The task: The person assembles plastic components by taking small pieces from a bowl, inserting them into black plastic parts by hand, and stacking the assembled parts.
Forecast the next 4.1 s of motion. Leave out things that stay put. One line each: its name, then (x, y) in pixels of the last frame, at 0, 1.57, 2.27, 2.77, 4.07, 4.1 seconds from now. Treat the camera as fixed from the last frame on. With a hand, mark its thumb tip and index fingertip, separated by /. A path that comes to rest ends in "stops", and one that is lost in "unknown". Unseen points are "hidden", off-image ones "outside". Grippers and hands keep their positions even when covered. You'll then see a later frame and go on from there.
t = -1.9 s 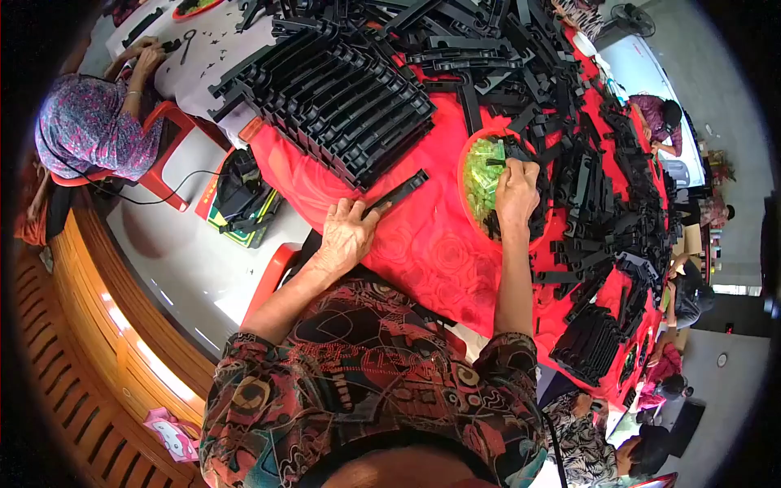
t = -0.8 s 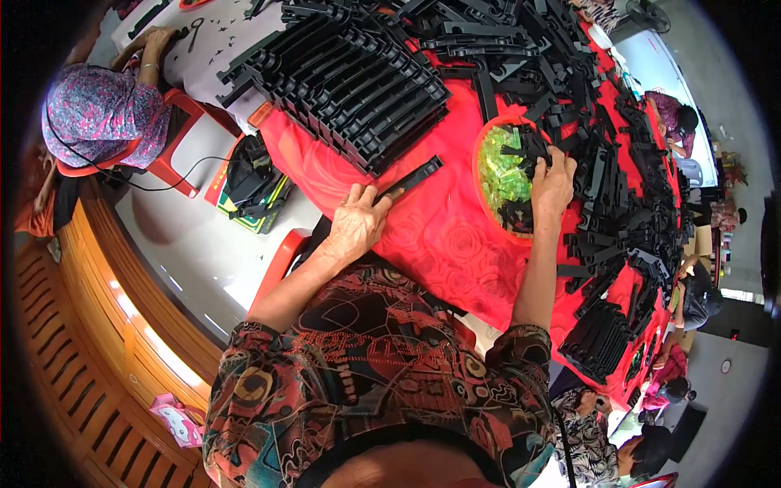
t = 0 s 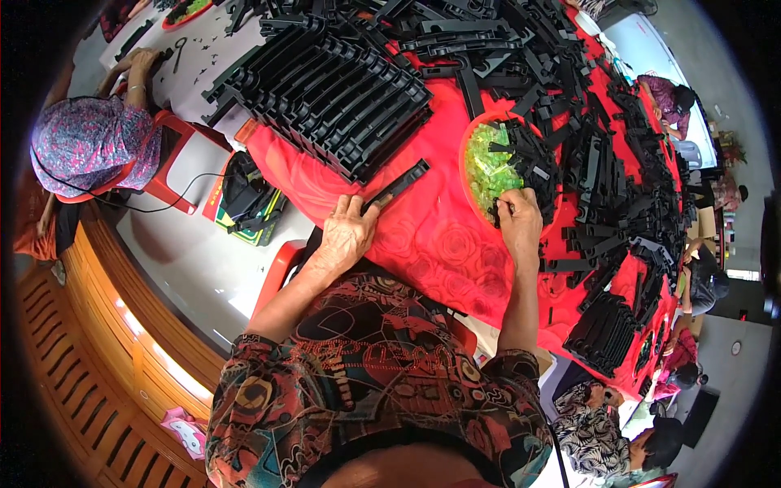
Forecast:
small black plastic strip: hidden (399, 220) (405, 193) (389, 202) (388, 209) (388, 209)
left hand: (372, 220)/(378, 202) (380, 219)/(383, 222) (364, 238)/(361, 218) (354, 239)/(359, 219) (358, 247)/(364, 228) (358, 247)/(364, 228)
right hand: (501, 203)/(505, 198) (407, 221)/(414, 219) (417, 188)/(421, 188) (402, 192)/(405, 191) (401, 198)/(404, 200) (400, 198)/(404, 200)

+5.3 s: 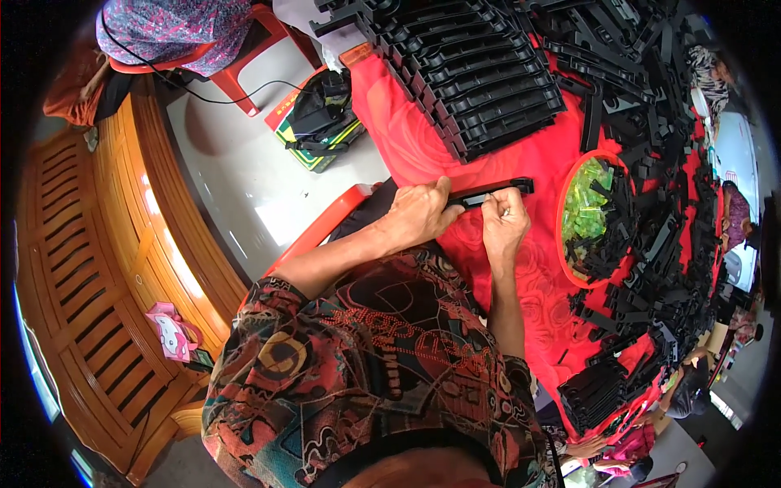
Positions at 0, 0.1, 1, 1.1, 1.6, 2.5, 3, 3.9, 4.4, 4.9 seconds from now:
small black plastic strip: (473, 200) (473, 200) hidden hidden hidden hidden hidden (459, 215) (458, 213) hidden
left hand: (458, 209)/(437, 196) (458, 203)/(436, 189) (451, 214)/(429, 212) (452, 214)/(429, 211) (454, 212)/(439, 201) (456, 213)/(440, 210) (457, 216)/(444, 212) (451, 218)/(443, 211) (453, 216)/(449, 218) (452, 216)/(449, 214)
right hand: (489, 196)/(496, 202) (487, 198)/(494, 204) (470, 210)/(482, 214) (470, 210)/(482, 215) (470, 209)/(481, 215) (466, 209)/(474, 213) (476, 208)/(485, 211) (472, 209)/(486, 211) (471, 204)/(485, 204) (465, 213)/(476, 210)

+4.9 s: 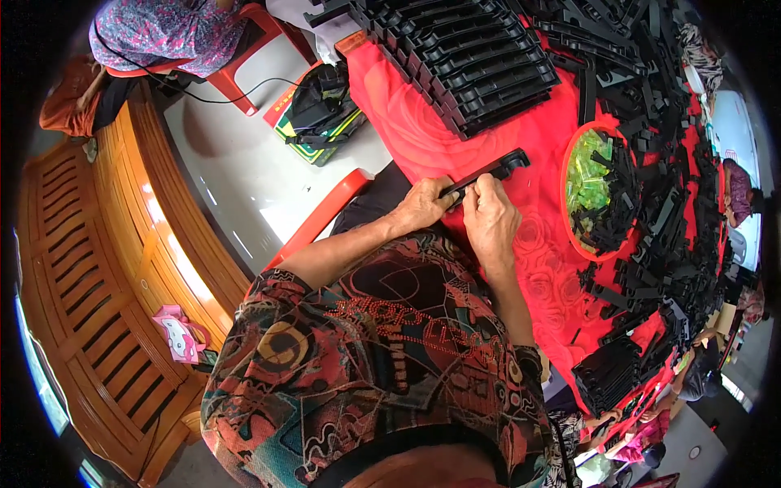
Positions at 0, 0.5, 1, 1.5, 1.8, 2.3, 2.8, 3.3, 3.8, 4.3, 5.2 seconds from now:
black plastic level housing: (480, 177) (481, 177) (482, 178) (482, 177) (476, 179) (478, 180) (475, 181) (470, 187) (470, 187) (467, 189) (470, 180)
small metal rod tool: hidden hidden hidden hidden hidden hidden (509, 212) (493, 199) (477, 188) (488, 197) (507, 212)
left hand: (456, 196)/(453, 194) (456, 197)/(454, 191) (463, 195)/(452, 190) (463, 193)/(450, 189) (456, 196)/(442, 197) (458, 192)/(441, 194) (462, 190)/(446, 203) (463, 193)/(443, 207) (463, 195)/(443, 206) (462, 196)/(443, 204) (463, 205)/(442, 182)
right hand: (469, 190)/(480, 187) (470, 191)/(482, 190) (472, 189)/(482, 191) (476, 186)/(484, 189) (470, 186)/(484, 185) (488, 192)/(487, 183) (543, 190)/(519, 184) (522, 162)/(510, 146) (514, 156)/(502, 147) (501, 156)/(489, 149) (535, 195)/(532, 189)

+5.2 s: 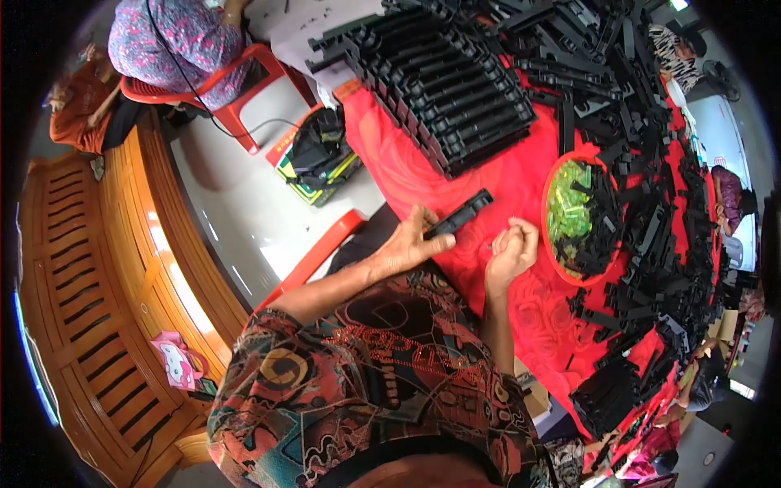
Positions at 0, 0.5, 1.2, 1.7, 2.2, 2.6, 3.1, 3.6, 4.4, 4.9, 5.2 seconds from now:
black plastic level housing: (456, 217) (449, 95) (421, 29) (427, 28) hidden hidden hidden hidden hidden hidden hidden
black plastic level housing: hidden hidden hidden hidden hidden (619, 323) (604, 319) (539, 224) (468, 204) (463, 202) (461, 204)
green level vial: hidden hidden hidden hidden hidden hidden hidden hidden hidden (529, 222) (462, 203)
small metal rod tool: (492, 245) (500, 251) (492, 251) (491, 250) (482, 247) (593, 298) hidden hidden (557, 222) (554, 229) (491, 202)
left hand: (449, 241)/(431, 221) (429, 120)/(418, 94) (420, 47)/(408, 33) (421, 41)/(410, 28) (415, 40)/(404, 26) (488, 216)/(486, 213) (477, 227)/(477, 223) (487, 232)/(485, 235) (450, 223)/(438, 217) (437, 223)/(434, 222) (436, 224)/(432, 222)
right hand: (518, 228)/(515, 222) (493, 228)/(490, 223) (487, 227)/(486, 223) (485, 227)/(486, 222) (477, 230)/(479, 224) (598, 288)/(612, 296) (585, 310)/(591, 325) (503, 256)/(522, 238) (552, 220)/(556, 216) (537, 213)/(542, 213) (477, 196)/(483, 200)

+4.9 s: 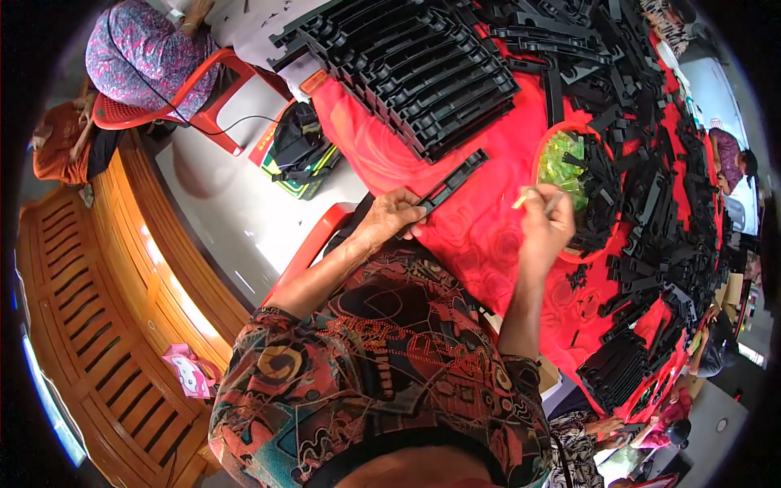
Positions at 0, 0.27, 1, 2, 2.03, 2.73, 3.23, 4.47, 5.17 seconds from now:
black plastic level housing: (448, 185) (447, 187) (444, 188) (448, 187) (449, 186) (447, 188) (445, 191) (440, 194) (476, 222)
green level vial: (521, 201) (448, 186) hidden hidden hidden (444, 190) hidden hidden hidden
small metal rod tool: (548, 207) (479, 183) (449, 192) (444, 201) (445, 200) (509, 192) (450, 192) hidden (515, 217)
left hand: (424, 209)/(421, 208) (423, 210)/(419, 207) (431, 227)/(427, 192) (418, 225)/(429, 198) (418, 225)/(429, 198) (419, 221)/(433, 194) (421, 220)/(434, 195) (425, 219)/(430, 201) (451, 243)/(462, 223)
right hand: (529, 191)/(534, 191) (463, 177)/(470, 181) (446, 190)/(452, 188) (440, 198)/(446, 190) (442, 199)/(447, 190) (495, 183)/(493, 166) (490, 173)/(472, 153) (464, 170)/(448, 171) (571, 226)/(564, 220)

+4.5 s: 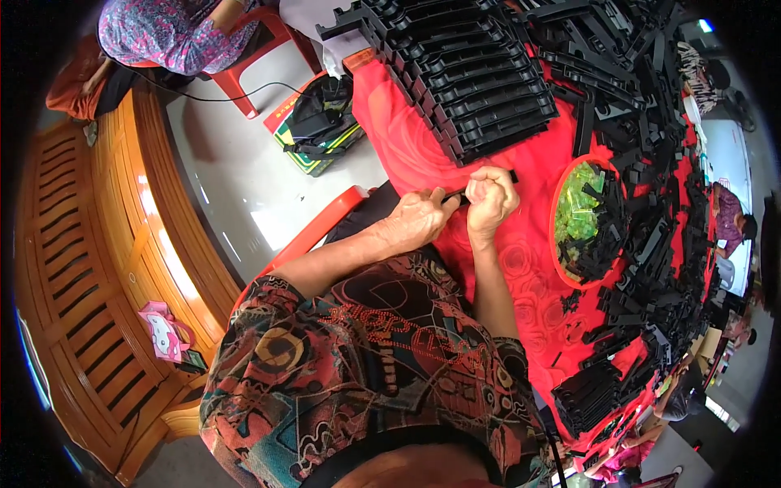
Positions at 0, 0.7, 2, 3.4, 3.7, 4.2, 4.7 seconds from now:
black plastic level housing: (464, 196) (498, 230) (488, 206) (497, 217) (498, 212) (481, 181) (476, 187)
green level vial: hidden hidden (503, 198) (476, 234) hidden hidden hidden
small metal rod tool: hidden (537, 235) hidden (526, 253) (522, 243) (493, 243) (491, 189)
left hand: (441, 218)/(449, 201) (468, 247)/(482, 230) (463, 190)/(495, 210) (448, 216)/(469, 219) (461, 215)/(471, 210) (452, 192)/(459, 179) (454, 204)/(464, 190)
right hand: (491, 179)/(477, 176) (586, 254)/(582, 247) (528, 193)/(517, 198) (509, 223)/(502, 203) (560, 233)/(525, 203) (530, 222)/(523, 210) (548, 180)/(521, 159)

